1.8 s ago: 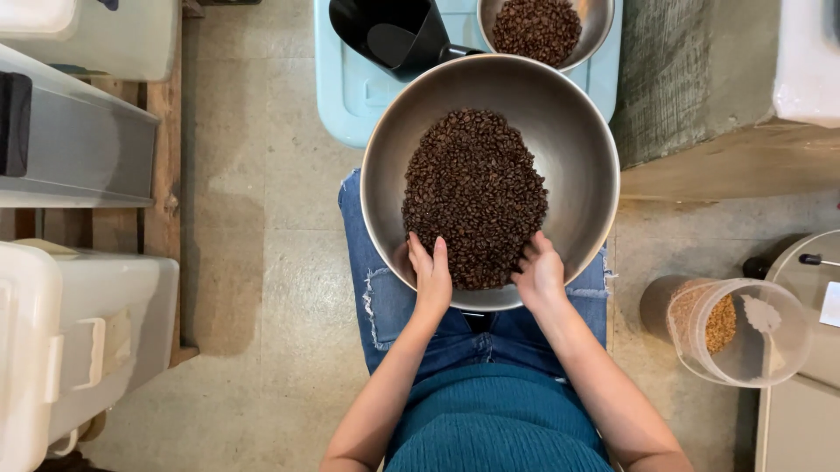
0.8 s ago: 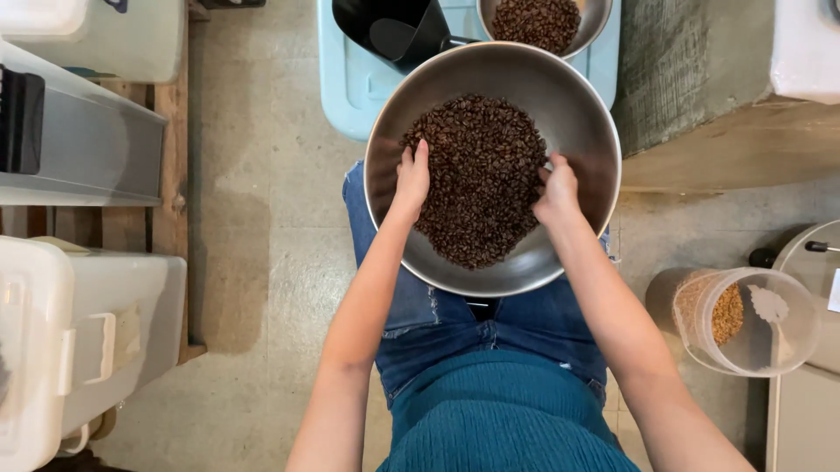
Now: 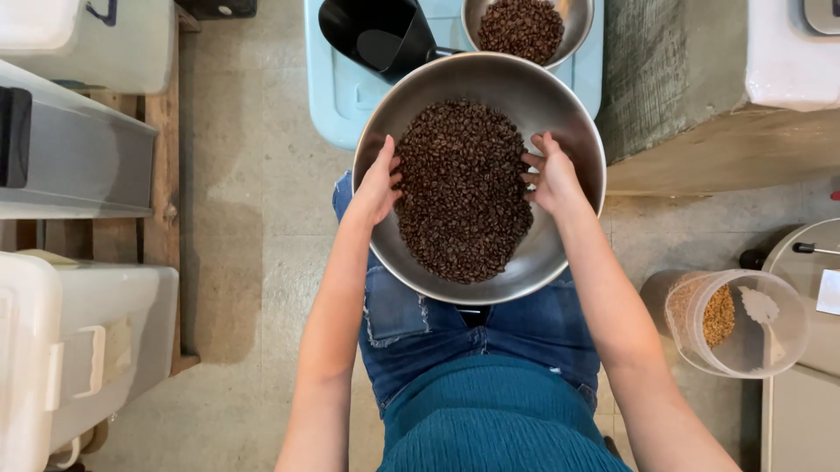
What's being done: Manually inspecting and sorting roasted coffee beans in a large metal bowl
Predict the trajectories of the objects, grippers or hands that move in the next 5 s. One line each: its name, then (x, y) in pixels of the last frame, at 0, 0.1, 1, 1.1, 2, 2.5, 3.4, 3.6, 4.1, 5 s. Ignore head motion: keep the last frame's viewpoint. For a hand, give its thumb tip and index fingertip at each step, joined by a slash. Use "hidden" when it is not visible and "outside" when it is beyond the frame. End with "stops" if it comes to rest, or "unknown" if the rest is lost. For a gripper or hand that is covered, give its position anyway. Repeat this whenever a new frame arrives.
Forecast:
left hand: (391, 134)/(389, 148) (394, 142)/(392, 157) (419, 154)/(413, 162) (422, 155)/(416, 163) (428, 153)/(421, 162) (426, 155)/(413, 166) (427, 147)/(409, 140) (436, 142)/(423, 150) (411, 151)/(427, 142) (420, 150)/(427, 165)
right hand: (548, 130)/(535, 136) (549, 134)/(535, 144) (534, 141)/(526, 152) (532, 143)/(526, 155) (523, 143)/(527, 153) (492, 166)/(509, 152) (479, 146)/(498, 124) (468, 138)/(487, 136) (488, 158)/(481, 138) (475, 149)/(480, 155)

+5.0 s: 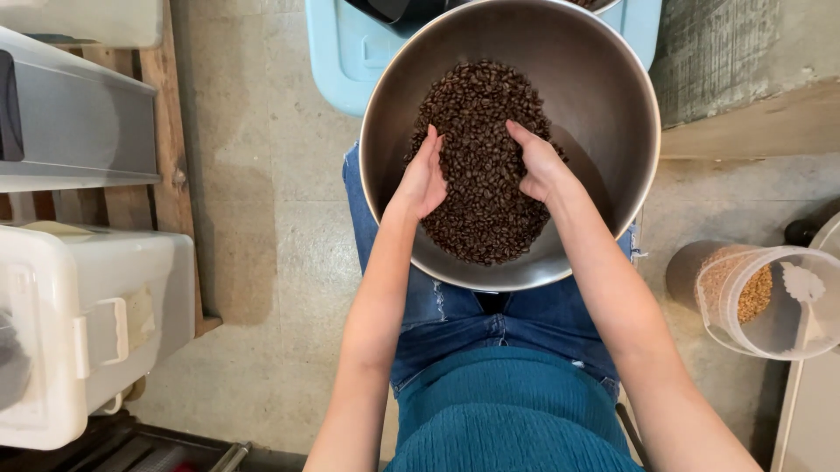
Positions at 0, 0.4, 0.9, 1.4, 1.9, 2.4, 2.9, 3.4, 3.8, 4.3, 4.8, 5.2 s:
pile of roasted coffee beans: (482, 160) (484, 162) (485, 162) (485, 168) (483, 184) (487, 180) (490, 185) stops
left hand: (438, 118)/(445, 132) (438, 115)/(445, 129) (442, 103)/(448, 119) (444, 106)/(449, 121) (445, 114)/(446, 129) (458, 136)/(453, 141) (480, 149)/(464, 154) (479, 150)/(459, 156) (483, 152)/(463, 158) stops
right hand: (502, 115)/(506, 120) (504, 123)/(514, 121) (509, 144)/(499, 127) (484, 148)/(481, 143) (472, 162)/(470, 155) (486, 162)/(487, 150) (493, 151)/(514, 143) (476, 179)/(501, 147) (482, 183)/(506, 151) (485, 184)/(509, 152) stops

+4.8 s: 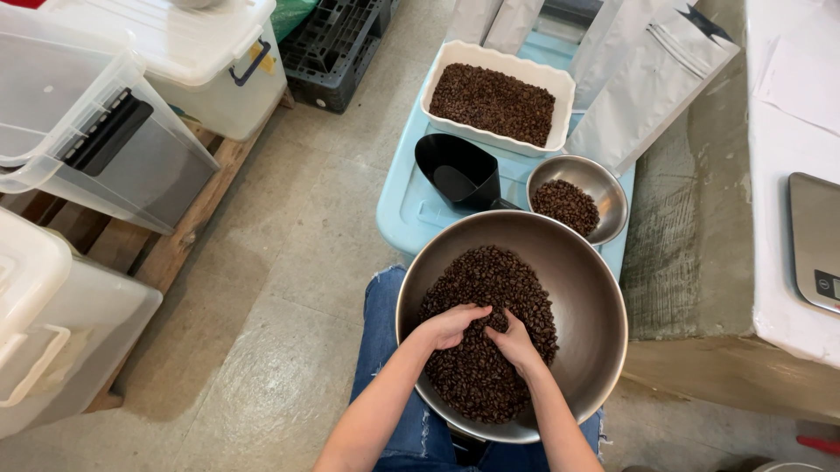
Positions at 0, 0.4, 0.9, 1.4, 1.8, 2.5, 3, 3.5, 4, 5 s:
pile of roasted coffee beans: (484, 332) (485, 333) (484, 331) (483, 334) (485, 341) (487, 325) (484, 327) (484, 322) (482, 327) (482, 311)
left hand: (501, 303)/(476, 304) (500, 303)/(477, 303) (503, 302)/(485, 304) (491, 294)/(482, 299) (480, 292)/(462, 275) (481, 355)/(453, 309) (478, 287)/(445, 271) (499, 287)/(473, 292) (462, 274)/(442, 273) (454, 276)/(437, 278)
right hand: (484, 329)/(505, 311) (484, 328)/(507, 312) (484, 327)/(506, 312) (481, 311)/(509, 308) (503, 302)/(523, 287) (492, 332)/(500, 317) (547, 301)/(560, 304) (507, 281)/(511, 288) (541, 298)/(545, 300) (533, 311)/(537, 314)

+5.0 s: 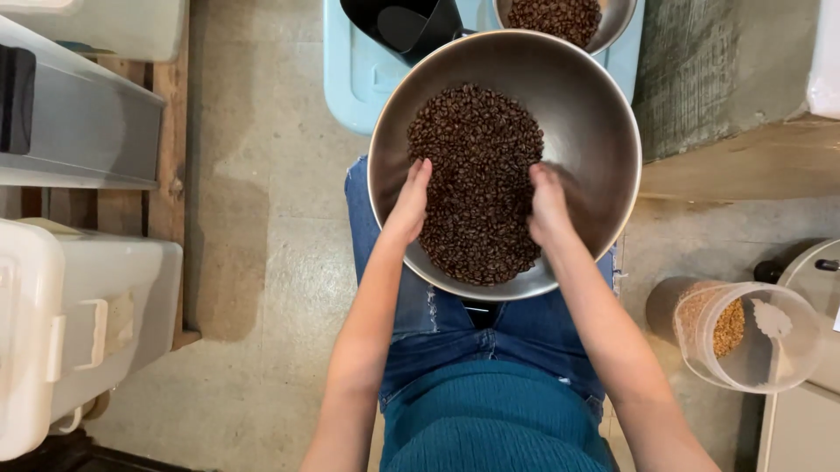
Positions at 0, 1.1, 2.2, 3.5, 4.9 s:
left hand: (429, 153)/(418, 161) (430, 213)/(435, 194) (438, 211)/(440, 195) (438, 230)/(439, 209) (403, 213)/(402, 194)
right hand: (536, 164)/(543, 166) (469, 213)/(461, 197) (481, 143)/(485, 146) (506, 157)/(502, 160) (592, 182)/(593, 171)

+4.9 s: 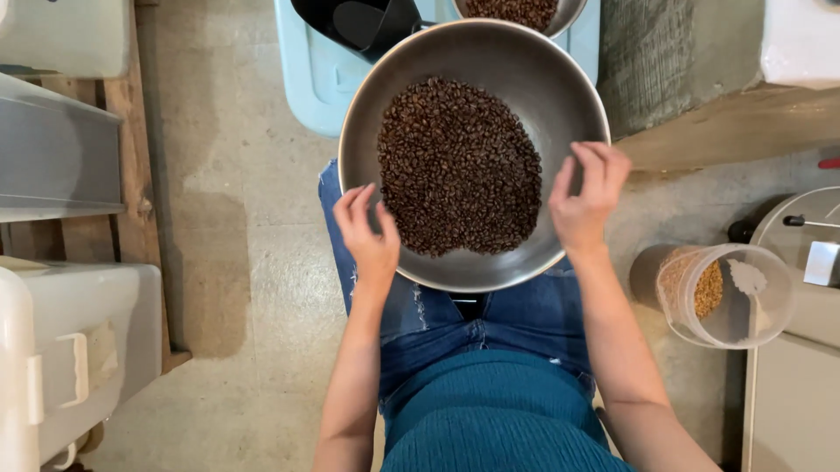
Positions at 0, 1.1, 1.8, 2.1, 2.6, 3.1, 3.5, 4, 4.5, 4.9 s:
left hand: (377, 203)/(374, 183) (420, 186)/(393, 164) (422, 189)/(395, 168) (422, 188)/(395, 168) (443, 193)/(409, 185) (442, 146)/(414, 136) (412, 123)/(398, 135) (414, 89)/(418, 106) (389, 125)/(399, 115) (380, 129)/(400, 118)
right hand: (570, 153)/(570, 142) (464, 152)/(466, 141) (490, 82)/(484, 85) outside (488, 176)/(504, 180) (460, 136)/(472, 125) (517, 129)/(520, 132) (480, 99)/(478, 114) (502, 121)/(498, 107) (493, 123)/(491, 113)

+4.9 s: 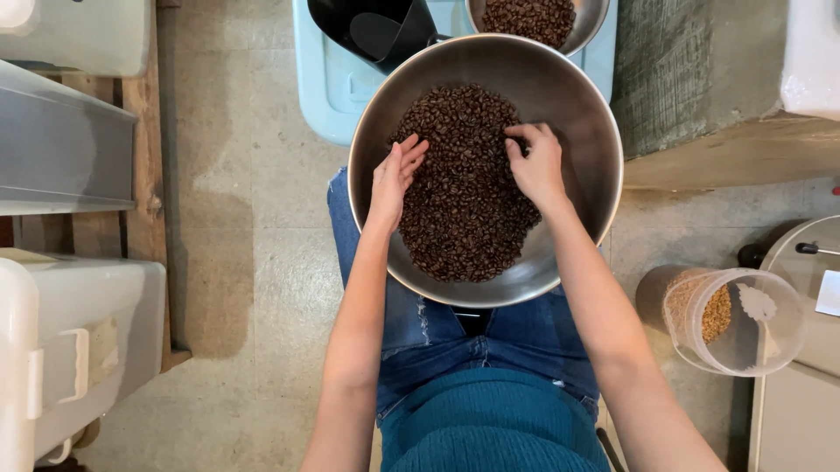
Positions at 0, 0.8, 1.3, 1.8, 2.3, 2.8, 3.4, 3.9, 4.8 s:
left hand: (396, 145)/(416, 135) (399, 145)/(419, 136) (401, 151)/(422, 139) (425, 168)/(433, 153) (424, 203)/(432, 185) (418, 204)/(425, 184) (416, 206)/(418, 183) (428, 206)/(412, 181) (415, 168)/(424, 161)
right hand: (509, 143)/(507, 132) (488, 122)/(490, 120) (559, 16)/(561, 17) (534, 174)/(530, 168) (456, 275)/(466, 277) (441, 292)/(453, 294) (448, 273)/(446, 259) (469, 182)/(457, 154) (513, 164)/(512, 150)

